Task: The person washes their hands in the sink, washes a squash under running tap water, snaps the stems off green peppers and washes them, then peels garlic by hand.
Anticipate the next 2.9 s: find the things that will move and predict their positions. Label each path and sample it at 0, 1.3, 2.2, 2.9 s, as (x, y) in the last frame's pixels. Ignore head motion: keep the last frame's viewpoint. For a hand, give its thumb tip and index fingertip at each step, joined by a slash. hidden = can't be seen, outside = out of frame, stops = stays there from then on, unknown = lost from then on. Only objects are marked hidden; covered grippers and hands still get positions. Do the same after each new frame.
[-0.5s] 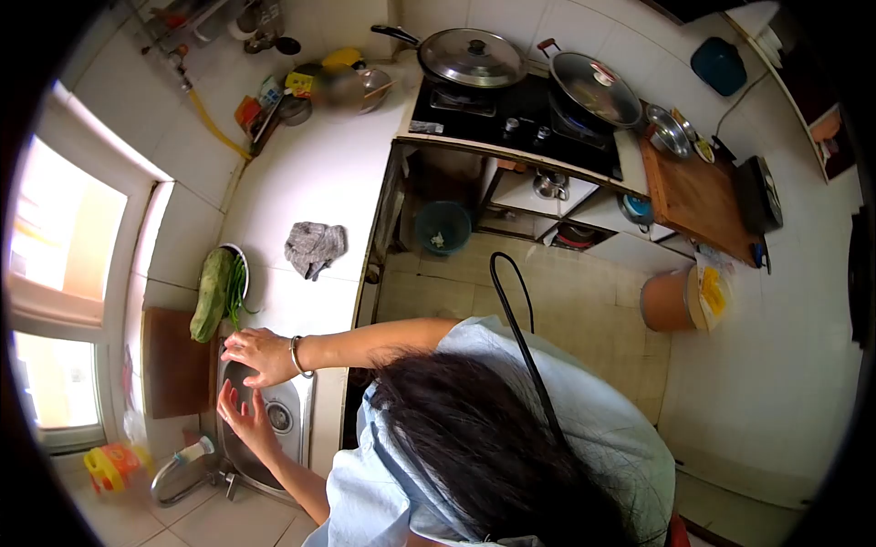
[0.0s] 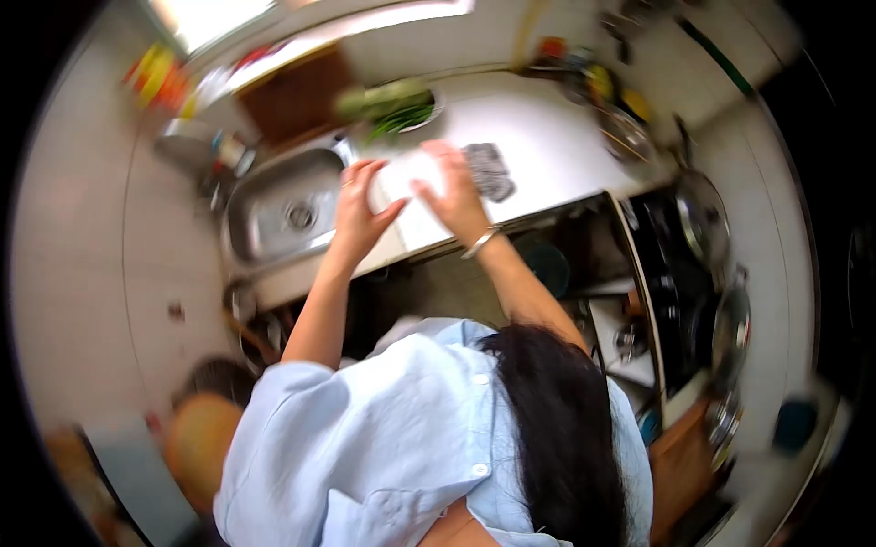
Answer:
white garlic bulb: hidden (349, 435) (343, 420) (440, 286)
left hand: (404, 201)/(385, 164) (356, 444)/(341, 444) (343, 424)/(339, 420) (442, 293)/(438, 282)
right hand: (414, 182)/(429, 148) (357, 430)/(347, 420) (345, 425)/(337, 415) (441, 291)/(438, 277)

